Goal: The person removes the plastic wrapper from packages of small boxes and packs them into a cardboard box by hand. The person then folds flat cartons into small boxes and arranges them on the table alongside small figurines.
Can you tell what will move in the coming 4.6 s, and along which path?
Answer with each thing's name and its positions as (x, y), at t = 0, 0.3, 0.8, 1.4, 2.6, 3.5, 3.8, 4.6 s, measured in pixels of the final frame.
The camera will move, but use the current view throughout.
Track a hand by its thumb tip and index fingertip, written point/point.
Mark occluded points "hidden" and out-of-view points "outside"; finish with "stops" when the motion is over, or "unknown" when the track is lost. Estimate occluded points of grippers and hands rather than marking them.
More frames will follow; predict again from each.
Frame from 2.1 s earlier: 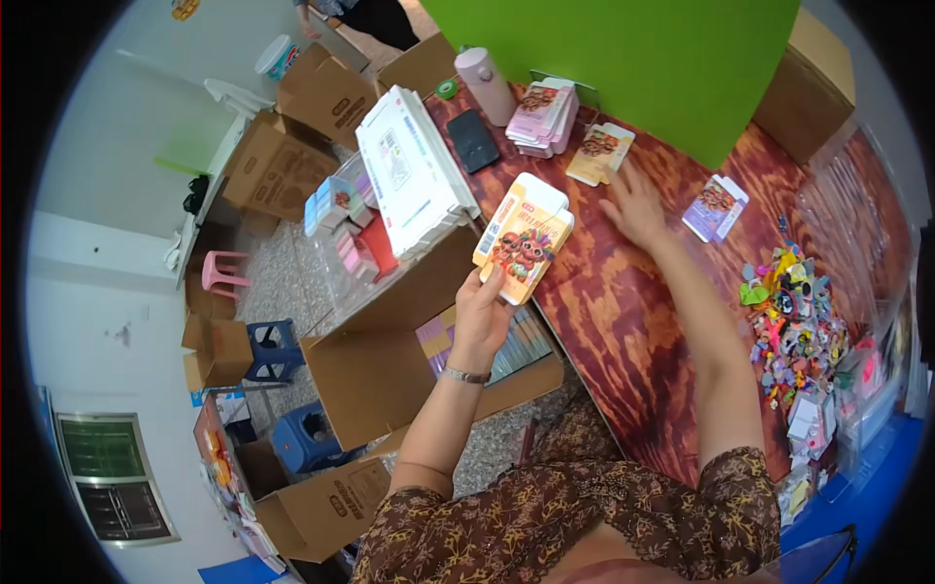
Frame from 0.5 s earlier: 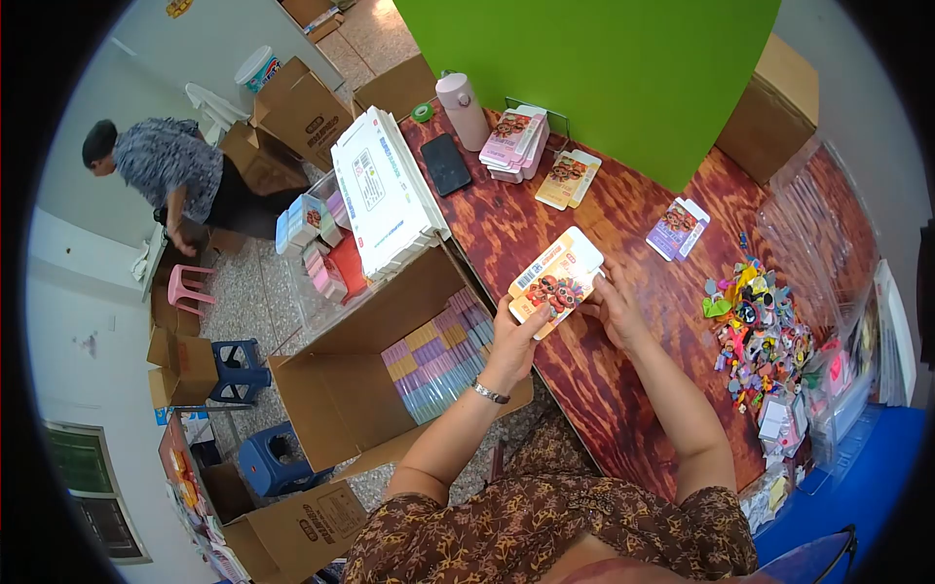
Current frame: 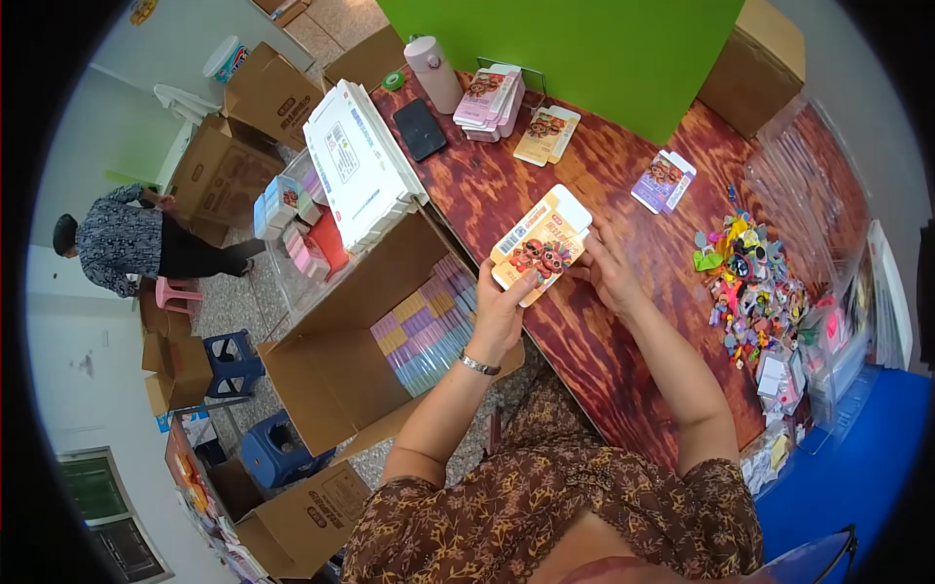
thick stack of yellow flat cartons: (541, 245) (547, 251) (552, 274) (550, 265) (538, 252) (537, 256) (494, 250) (538, 157)
left hand: (531, 271)/(510, 249) (529, 284)/(510, 257) (527, 313)/(533, 302) (535, 311)/(482, 264) (536, 290)/(521, 259) (547, 285)/(519, 262) (482, 270)/(492, 259) (525, 167)/(530, 164)
right hand: (587, 233)/(581, 213) (598, 229)/(574, 218) (582, 265)/(577, 222) (590, 260)/(604, 216) (559, 308)/(557, 276) (560, 274)/(567, 271) (569, 294)/(564, 276) (594, 288)/(590, 279)

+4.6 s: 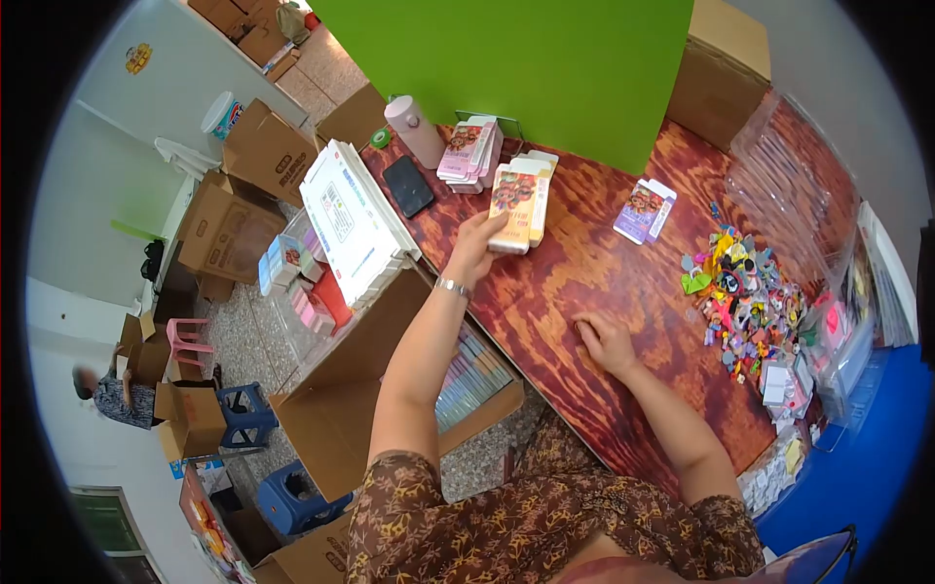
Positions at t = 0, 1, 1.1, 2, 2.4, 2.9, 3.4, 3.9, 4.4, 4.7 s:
thick stack of yellow flat cartons: (517, 206) (523, 179) stops
left hand: (505, 217)/(511, 213) (492, 160)/(460, 129) (493, 158)/(459, 130) (290, 330)/(284, 329) (326, 302)/(317, 299) (367, 288)/(360, 264) (342, 282)/(330, 281) (329, 253)/(324, 246) (326, 249)/(322, 244) (314, 265)/(308, 258)
right hand: (583, 326)/(578, 318) (585, 323)/(580, 316) (584, 323)/(580, 316) (482, 420)/(467, 418) (500, 308)/(489, 291) (506, 311)/(498, 290) stops

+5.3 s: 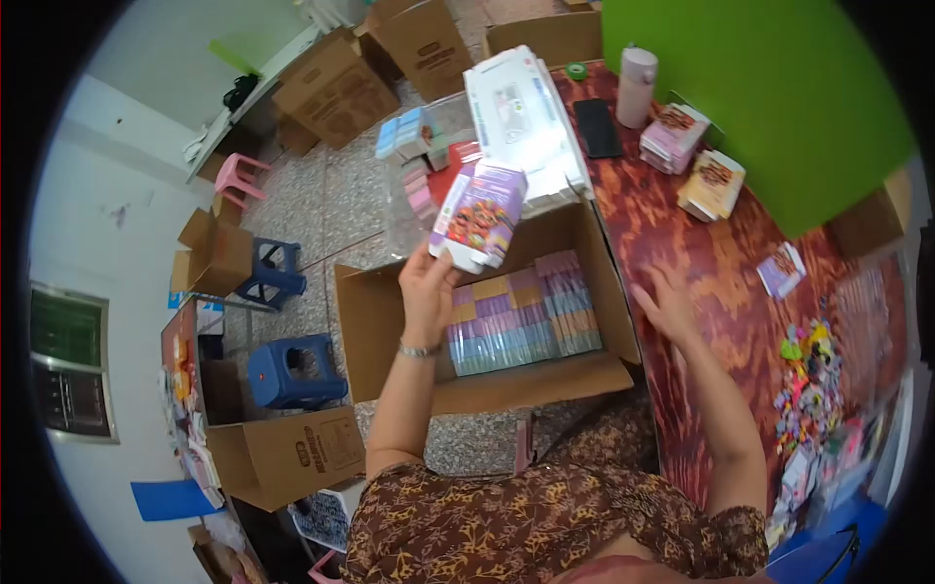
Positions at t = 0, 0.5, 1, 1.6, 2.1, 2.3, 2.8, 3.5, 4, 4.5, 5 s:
thick stack of purple flat cartons: (478, 215) (641, 329) (689, 358) (669, 357) (673, 335) (646, 317) (664, 333) (637, 365) (578, 384) (699, 352) (728, 338)
left hand: (445, 252)/(442, 232) (618, 335)/(621, 302) (649, 378)/(668, 342) (665, 355)/(666, 329) (673, 343)/(650, 314) (646, 321)/(630, 299) (663, 340)/(644, 311) (634, 359)/(635, 335) (568, 383)/(580, 349) (690, 365)/(686, 334) (710, 350)/(706, 319)
right hand: (639, 292)/(646, 263) (658, 341)/(678, 280) (727, 361)/(710, 302) (689, 386)/(711, 328) (683, 372)/(691, 374) (699, 389)/(699, 388) (678, 373)/(685, 369) (721, 376)/(721, 365) (622, 430)/(611, 422) (715, 370)/(733, 343) (750, 337)/(762, 299)

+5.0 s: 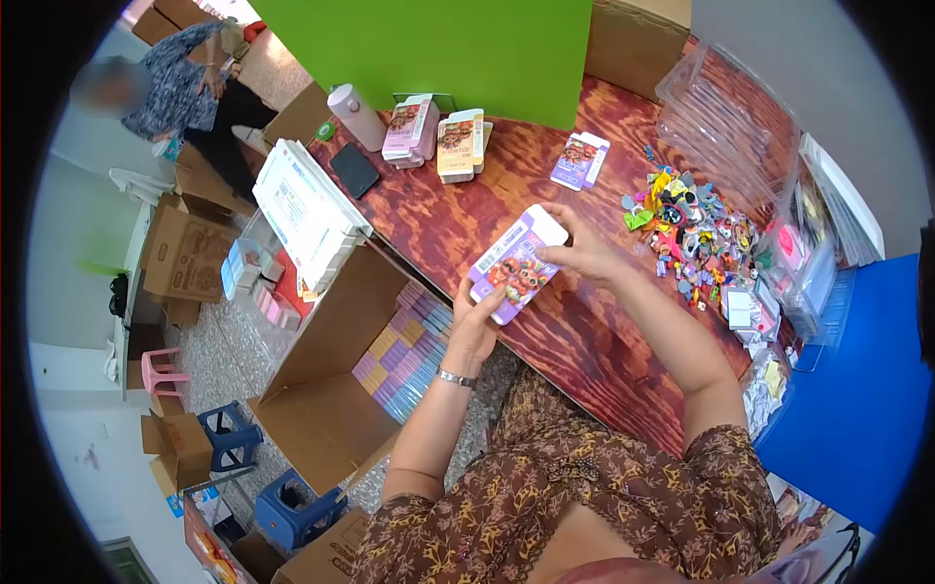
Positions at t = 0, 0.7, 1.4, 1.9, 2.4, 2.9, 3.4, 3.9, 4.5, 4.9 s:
thick stack of purple flat cartons: (517, 264) (472, 248) (519, 166) (515, 147) (557, 148) (568, 157) (558, 162) (554, 163) (527, 199) (519, 212)
thin stack of purple flat cartons: (580, 161) (533, 165) hidden hidden (507, 146) stops
left hand: (501, 287)/(493, 263) (459, 269)/(457, 252) (514, 180)/(502, 177) (503, 172)/(490, 171) (472, 178)/(428, 165) (481, 156)/(442, 132) (483, 162)/(447, 127) (483, 161)/(450, 126) (505, 184)/(508, 180) (507, 205)/(502, 196)
right hand: (539, 248)/(538, 206) (527, 215)/(536, 182) (539, 161)/(553, 151) (520, 142)/(539, 129) (572, 147)/(565, 141) (581, 154)/(579, 146) (572, 158)/(570, 148) (567, 161)/(566, 146) (537, 194)/(537, 169) (533, 205)/(536, 172)

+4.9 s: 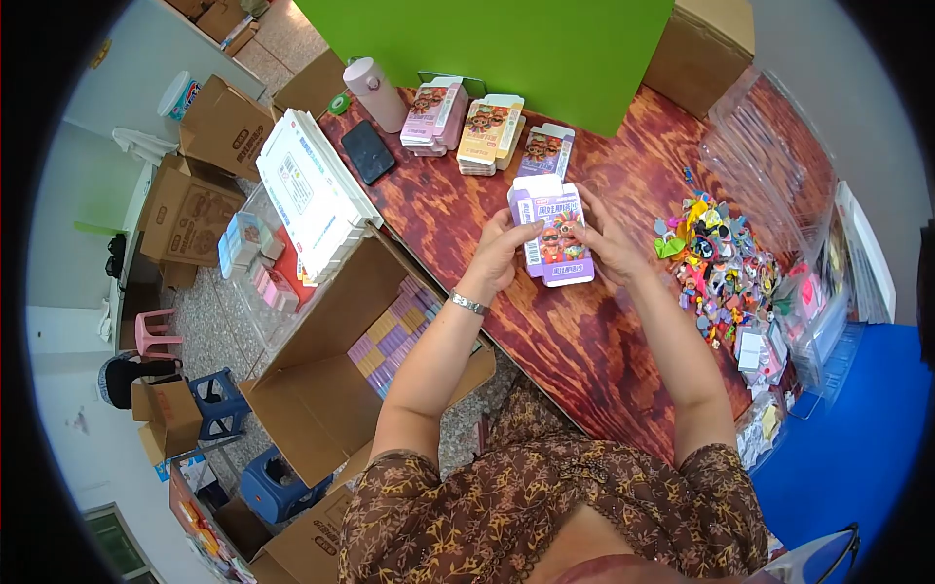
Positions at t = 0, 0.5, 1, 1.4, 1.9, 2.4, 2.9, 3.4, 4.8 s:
thick stack of purple flat cartons: (551, 231) (556, 242) (545, 231) (558, 199) (590, 200) (564, 213) (559, 213) (543, 148) (539, 142)
left hand: (539, 223)/(532, 208) (547, 235)/(535, 214) (536, 234)/(524, 211) (562, 240)/(560, 209) (561, 258)/(548, 226) (555, 234)/(562, 221) (545, 205)/(537, 189) (518, 179)/(507, 178) (436, 106)/(421, 114)
right hand: (570, 229)/(574, 187) (565, 253)/(569, 224) (553, 243)/(560, 211) (565, 232)/(571, 202) (608, 215)/(619, 187) (589, 243)/(599, 208) (564, 219)/(579, 182) (538, 149)/(574, 144) (552, 149)/(584, 145)

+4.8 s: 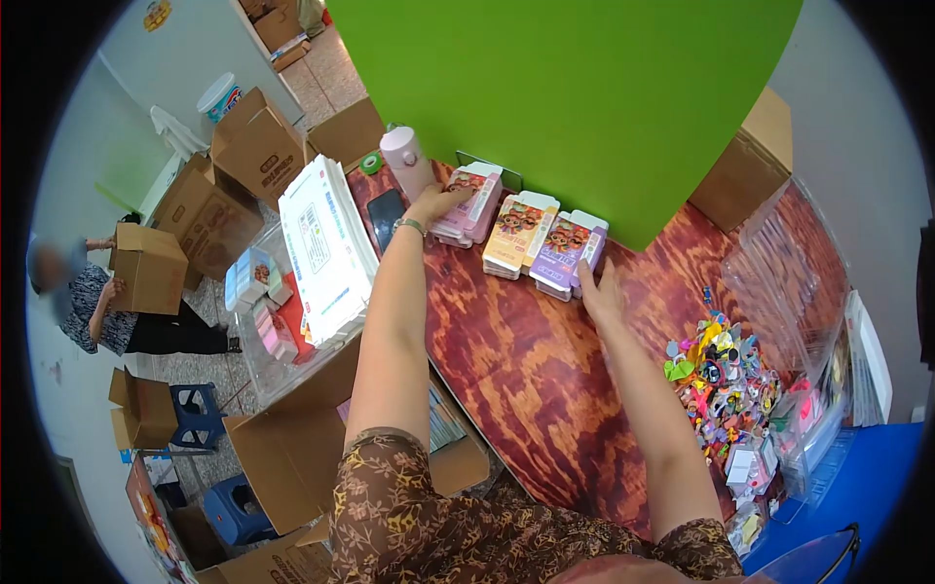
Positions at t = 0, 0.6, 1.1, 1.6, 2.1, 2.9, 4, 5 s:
stack of pink flat cartons: (467, 203) (490, 223) (510, 227) stops
thick stack of purple flat cartons: (568, 253) (580, 260) (596, 267) (598, 262) (597, 270) stops
stack of green flat cartons: hidden hidden hidden (269, 296) (269, 296) (269, 296) (269, 277) (290, 297)
left hand: (469, 193)/(452, 196) (500, 218)/(481, 214) (520, 236)/(505, 197) (530, 261)/(527, 223) (365, 330)/(361, 324) (298, 361)/(299, 365) (282, 280)/(264, 275) (282, 311)/(282, 308)
right hand: (580, 263)/(612, 258) (591, 270)/(616, 259) (581, 304)/(606, 260) (574, 306)/(575, 277) (459, 358)/(449, 328) (450, 360)/(441, 324) unknown

